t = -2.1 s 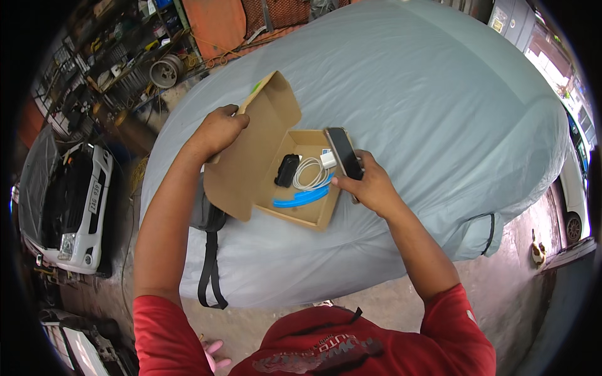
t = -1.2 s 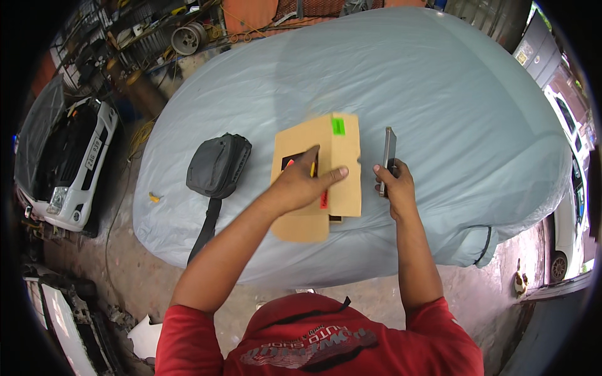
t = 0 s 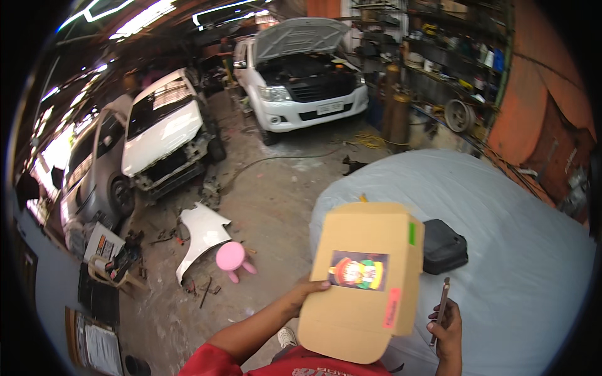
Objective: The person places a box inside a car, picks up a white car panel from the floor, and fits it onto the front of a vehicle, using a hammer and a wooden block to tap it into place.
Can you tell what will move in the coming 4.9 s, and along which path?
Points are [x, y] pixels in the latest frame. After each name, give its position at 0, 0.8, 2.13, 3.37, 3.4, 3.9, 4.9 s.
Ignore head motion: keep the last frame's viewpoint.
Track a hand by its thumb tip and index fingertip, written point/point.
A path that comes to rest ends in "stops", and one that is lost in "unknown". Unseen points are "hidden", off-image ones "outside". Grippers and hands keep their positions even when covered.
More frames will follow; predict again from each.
cardboard box with cartoon sticker: [362, 279] [196, 260] [231, 242] [243, 176] [242, 173] [278, 166] [225, 116]
smartphone: [440, 310] [371, 275] [448, 305] hidden hidden hidden hidden
left hand: [330, 283]/[336, 271] [178, 267]/[192, 266] [210, 244]/[224, 245] [230, 190]/[230, 183] [228, 184]/[229, 178] [217, 195]/[209, 193] [215, 117]/[214, 118]
right hand: [428, 325]/[442, 299] [369, 293]/[385, 273] [453, 320]/[461, 303] [262, 185]/[275, 167] [260, 178]/[272, 164] [288, 163]/[293, 158] [232, 111]/[240, 107]

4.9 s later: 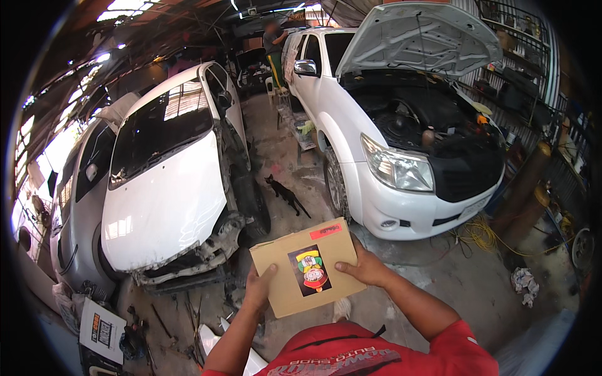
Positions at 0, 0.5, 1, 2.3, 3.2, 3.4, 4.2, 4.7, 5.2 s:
cardboard box with cartoon sticker: [308, 268] [278, 175] [272, 131] [280, 93] [247, 92] [243, 94] [245, 108] [219, 135] [205, 144]
white car front door: [231, 118] [231, 118] [231, 118] [231, 118] [214, 130] [219, 132] [270, 127] [276, 136] [276, 134]
left hand: [273, 266]/[268, 256] [246, 184]/[227, 185] [255, 131]/[254, 135] [245, 104]/[242, 105] [235, 110]/[231, 110] [236, 111]/[233, 112] [282, 107]/[282, 109] [294, 109]/[296, 110] [293, 109]/[295, 111]
right hand: [335, 267]/[350, 233] [294, 166]/[298, 155] [285, 128]/[290, 124] [292, 87]/[294, 88] [249, 88]/[248, 90] [244, 90]/[242, 92] [238, 105]/[237, 109] [219, 128]/[220, 133] [217, 140]/[218, 146]

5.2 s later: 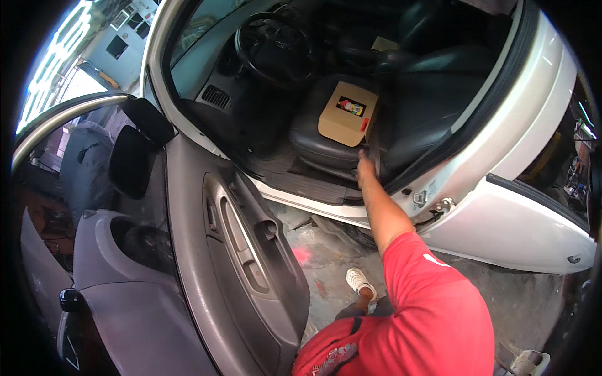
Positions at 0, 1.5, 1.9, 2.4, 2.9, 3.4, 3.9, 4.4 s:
white car front door: [193, 254] [315, 163] [315, 163] [315, 163] [315, 163] hidden hidden hidden
left hand: [229, 353]/[218, 345] [328, 366]/[321, 349] [282, 356]/[273, 342] [238, 318]/[236, 311] [193, 280]/[193, 278] [129, 228]/[130, 225] [130, 209]/[134, 209] [122, 186]/[125, 187]
right hand: [360, 149]/[367, 155] [417, 324]/[420, 310] [331, 305]/[330, 288] [270, 250]/[271, 240] [180, 229]/[181, 226] [156, 197]/[160, 194] [149, 172]/[153, 170] [144, 153]/[150, 150]

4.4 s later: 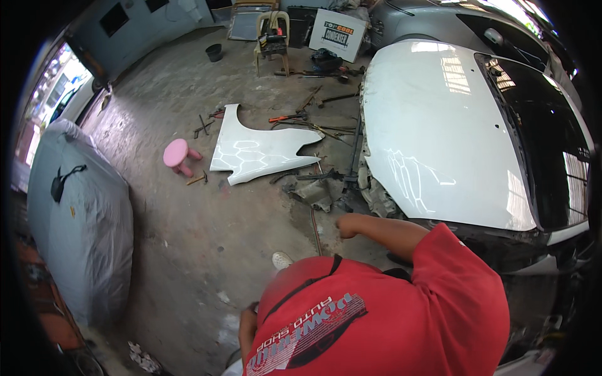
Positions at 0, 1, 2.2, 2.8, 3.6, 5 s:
white car fender panel: [256, 150] [256, 150] [257, 161] [254, 143] [218, 106] [200, 132]
left hand: [266, 309]/[260, 303] [185, 171]/[186, 168] [222, 152]/[222, 160] [225, 134]/[228, 138] [187, 84]/[192, 84] [173, 104]/[173, 98]
right hand: [341, 238]/[341, 229] [248, 187]/[256, 189] [232, 206]/[252, 203] [237, 199]/[250, 204] [239, 152]/[229, 152] [142, 120]/[152, 111]

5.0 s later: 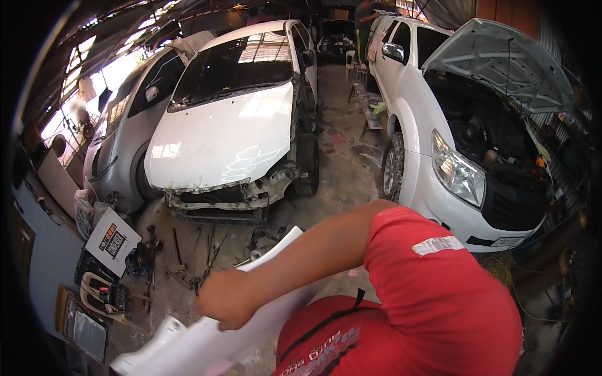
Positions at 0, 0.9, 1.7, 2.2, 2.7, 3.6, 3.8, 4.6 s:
white car fender panel: [230, 324] [315, 217] [334, 165] [337, 122] [325, 122] [306, 112] [303, 113] [300, 115]
left hand: [192, 368]/[182, 375] [312, 279]/[291, 275] [330, 173]/[319, 172] [339, 116]/[334, 119] [333, 104]/[327, 106] [300, 107]/[296, 110] stops
right hand: [227, 327]/[216, 310] [326, 247]/[315, 240] [335, 158]/[325, 149] [361, 142]/[361, 155] [339, 141]/[330, 153] [326, 134]/[320, 144] [324, 132]/[317, 143] [319, 132]/[312, 142]

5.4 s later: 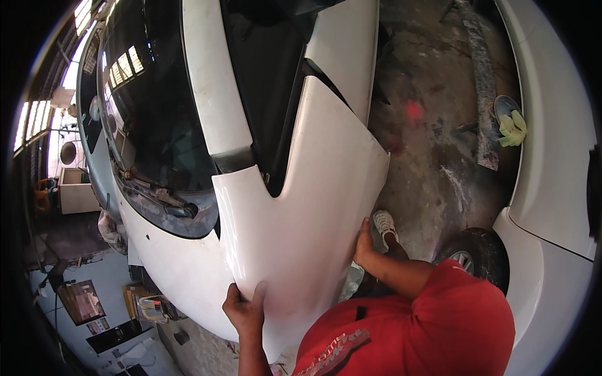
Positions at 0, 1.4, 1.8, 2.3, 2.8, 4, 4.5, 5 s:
white car fender panel: [293, 240] [291, 246] [294, 245] [289, 246] [308, 232] [311, 230] [306, 227] [302, 224]
left hand: [262, 284]/[250, 292] [264, 288]/[253, 292] [267, 290]/[256, 294] [263, 292]/[247, 297] [283, 284]/[259, 286] [275, 281]/[236, 258] [262, 272]/[228, 251] [264, 262]/[218, 241]

